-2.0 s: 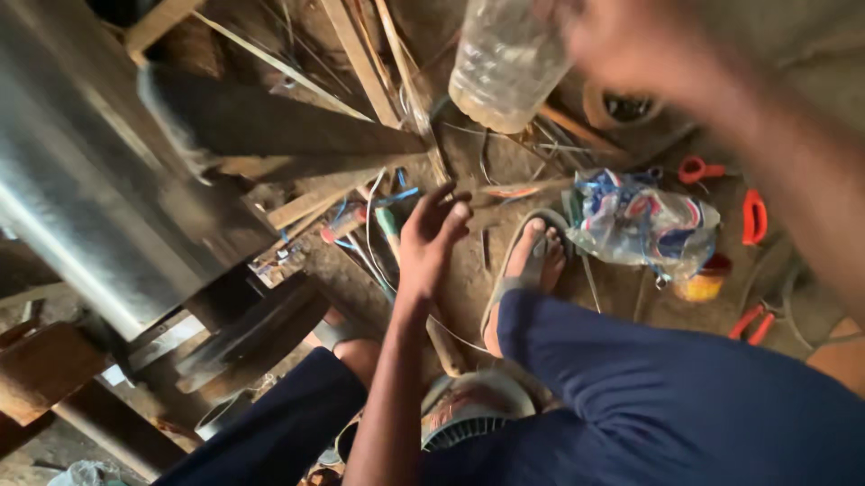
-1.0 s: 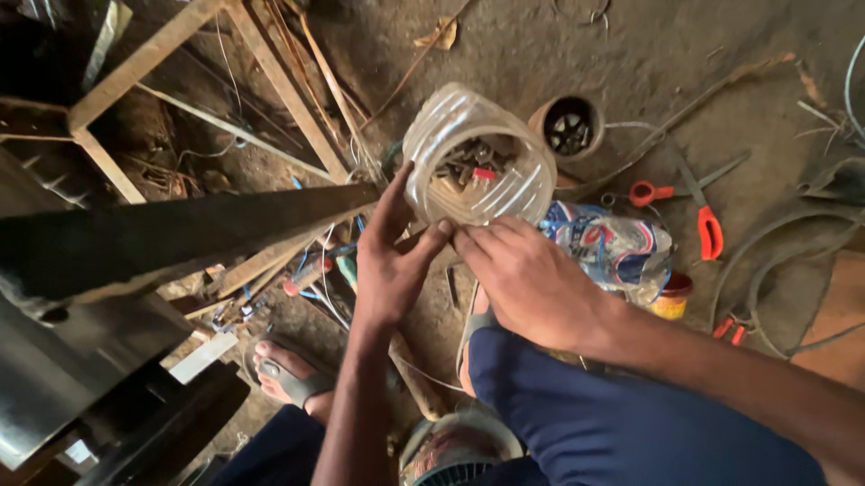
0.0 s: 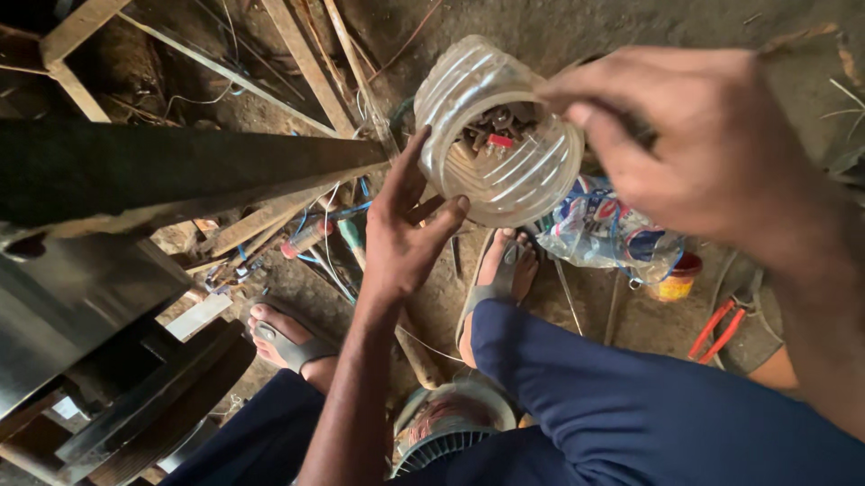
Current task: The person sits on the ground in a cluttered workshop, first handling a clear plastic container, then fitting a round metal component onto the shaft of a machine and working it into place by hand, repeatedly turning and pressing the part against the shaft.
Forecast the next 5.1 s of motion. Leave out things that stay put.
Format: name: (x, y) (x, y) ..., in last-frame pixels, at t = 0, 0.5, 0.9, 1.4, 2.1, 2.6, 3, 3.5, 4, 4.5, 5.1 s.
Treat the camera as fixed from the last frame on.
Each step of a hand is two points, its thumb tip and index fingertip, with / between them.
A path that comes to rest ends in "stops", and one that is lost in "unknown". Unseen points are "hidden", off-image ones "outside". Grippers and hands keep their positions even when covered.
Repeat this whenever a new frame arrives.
clear ribbed plastic jar: (497, 132) (493, 126) (485, 132) (474, 129) (482, 136) (480, 140) (477, 141) (494, 160) (494, 154) (487, 150) (487, 153)
flat metal disc with center hole: hidden hidden hidden hidden (478, 167) (474, 172) (481, 181) (489, 190) (456, 183) (479, 188) (475, 176)
left hand: (463, 206)/(422, 129) (476, 211)/(429, 134) (464, 215)/(418, 141) (472, 215)/(419, 144) (470, 233)/(415, 163) (471, 236)/(412, 167) (469, 236)/(411, 170) (487, 247)/(431, 177) (469, 230)/(421, 160) (454, 244)/(413, 170) (456, 225)/(409, 149)
right hand: (589, 120)/(560, 98) (506, 252)/(485, 208) (496, 249)/(482, 190) (500, 182)/(497, 118) (506, 228)/(504, 218) (516, 235)/(508, 221) (480, 189)/(477, 161) (461, 147)/(463, 137) (471, 195)/(468, 174) (506, 260)/(485, 210) (506, 240)/(488, 202)

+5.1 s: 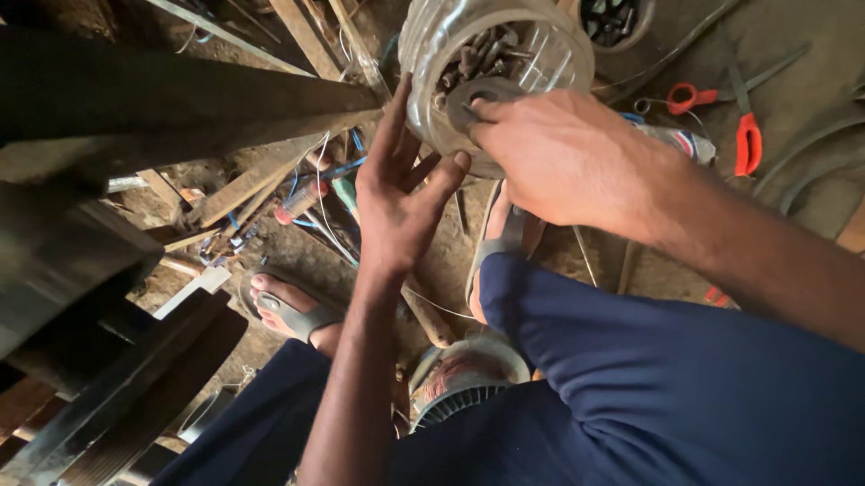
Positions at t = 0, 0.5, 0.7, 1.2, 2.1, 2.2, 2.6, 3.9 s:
clear ribbed plastic jar: (495, 74) (486, 74) (483, 80) (490, 74) (489, 95) (488, 102) (491, 96) (492, 90)
left hand: (463, 163)/(403, 77) (451, 168)/(396, 87) (445, 168)/(392, 88) (455, 167)/(397, 88) (460, 169)/(397, 90) (459, 168)/(397, 89) (460, 173)/(397, 93) (464, 175)/(401, 97)
right hand: (519, 178)/(497, 135) (508, 192)/(487, 154) (502, 190)/(485, 161) (492, 134)/(465, 61) (452, 97)/(467, 80) (457, 106)/(465, 83) (452, 93)/(462, 78) (471, 108)/(470, 93)

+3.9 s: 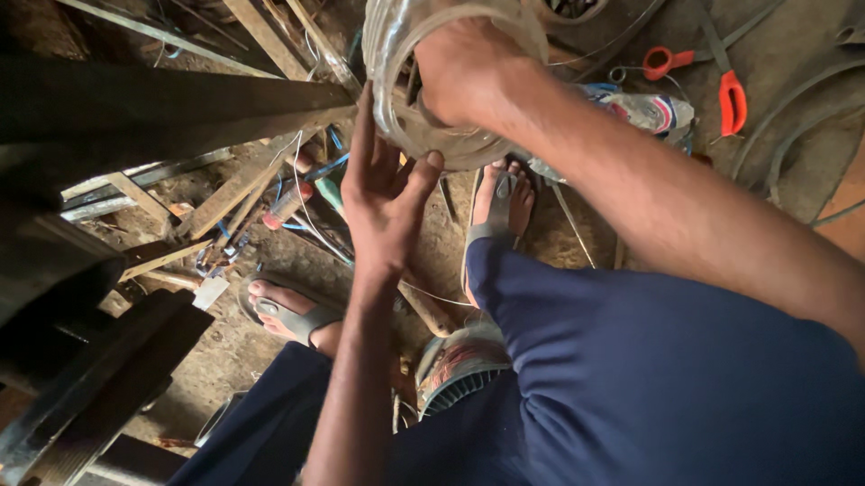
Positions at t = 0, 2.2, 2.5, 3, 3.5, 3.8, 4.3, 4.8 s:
clear ribbed plastic jar: (453, 70) outside outside outside outside outside outside outside
left hand: (434, 159)/(365, 88) (429, 158)/(427, 144) (427, 154)/(425, 135) (393, 38)/outside (379, 30)/outside (384, 41)/outside (388, 54)/outside (407, 67)/outside
right hand: (441, 92)/(440, 78) outside unknown

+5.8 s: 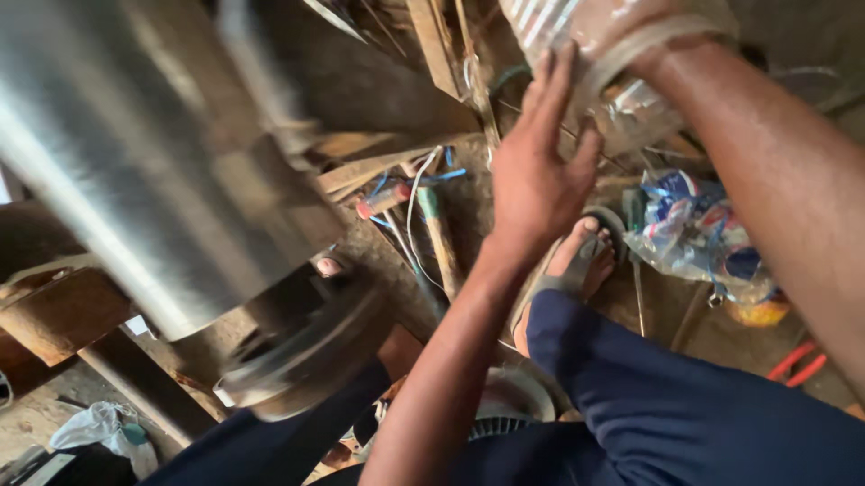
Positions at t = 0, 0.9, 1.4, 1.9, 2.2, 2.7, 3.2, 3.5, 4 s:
clear ribbed plastic jar: (615, 54) hidden hidden outside outside outside outside (634, 4) (617, 60)
left hand: (591, 136)/(563, 51) (667, 102)/(637, 40) unknown

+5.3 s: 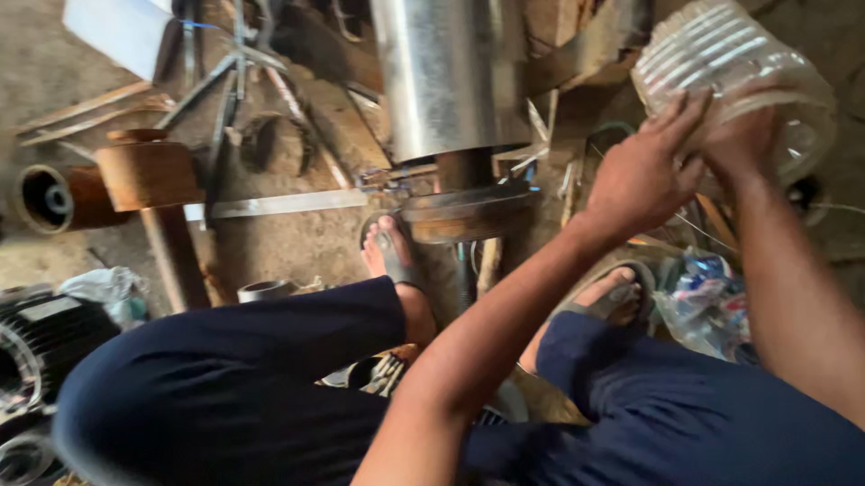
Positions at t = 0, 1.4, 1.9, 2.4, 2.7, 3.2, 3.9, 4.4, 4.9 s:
flat metal disc with center hole: hidden (359, 226) (462, 206) (506, 221) (509, 212) (529, 197) (522, 198) (500, 210) (516, 205)
left hand: (698, 165)/(707, 87) (325, 205)/(359, 197) (435, 181)/(461, 179) (456, 191)/(481, 186) (440, 194)/(470, 174) (439, 180)/(472, 156) (458, 197)/(495, 189) (446, 196)/(474, 187) (443, 182)/(473, 169)
right hand: (710, 98)/(711, 93) (569, 214)/(559, 138) (544, 220)/(543, 160) (575, 210)/(558, 160) (552, 224)/(528, 171) (559, 199)/(541, 149) (594, 202)/(586, 203) (507, 222)/(497, 211) (566, 209)/(537, 193)

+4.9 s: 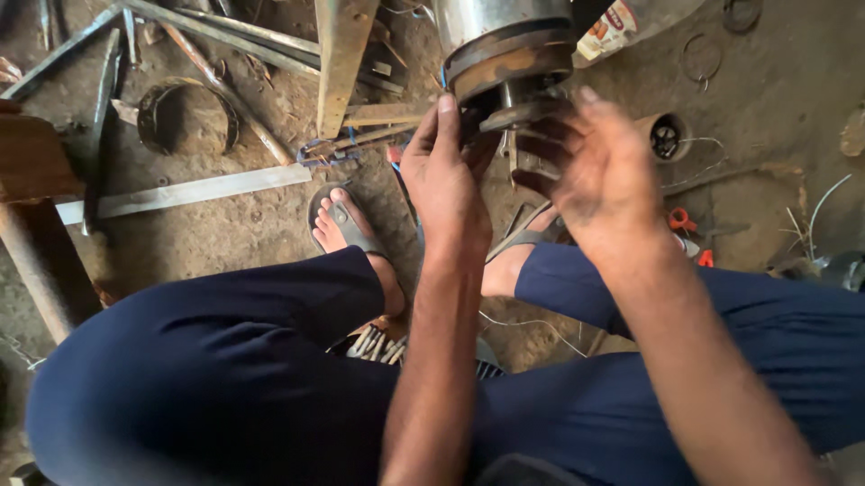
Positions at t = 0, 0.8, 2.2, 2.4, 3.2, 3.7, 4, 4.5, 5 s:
flat metal disc with center hole: (522, 115) (524, 116) (521, 114) (524, 113) (544, 142) (555, 125) (562, 115) (542, 126) (532, 135)
small metal pin: hidden hidden hidden (594, 51) (628, 118) hidden hidden hidden hidden
left hand: (442, 105)/(463, 96) (440, 116)/(454, 103) (474, 105)/(517, 106) (492, 98)/(519, 104) (520, 125)/(537, 119) (520, 125)/(547, 114) (518, 109)/(539, 108) (486, 69)/(522, 74) (484, 69)/(517, 75)
right hand: (584, 96)/(546, 96) (591, 103)/(563, 101) (639, 76)/(637, 63) (576, 75)/(587, 32) (641, 140)/(639, 120) (637, 113)/(636, 104) (648, 86)/(645, 82) (595, 70)/(620, 59) (593, 88)/(626, 67)

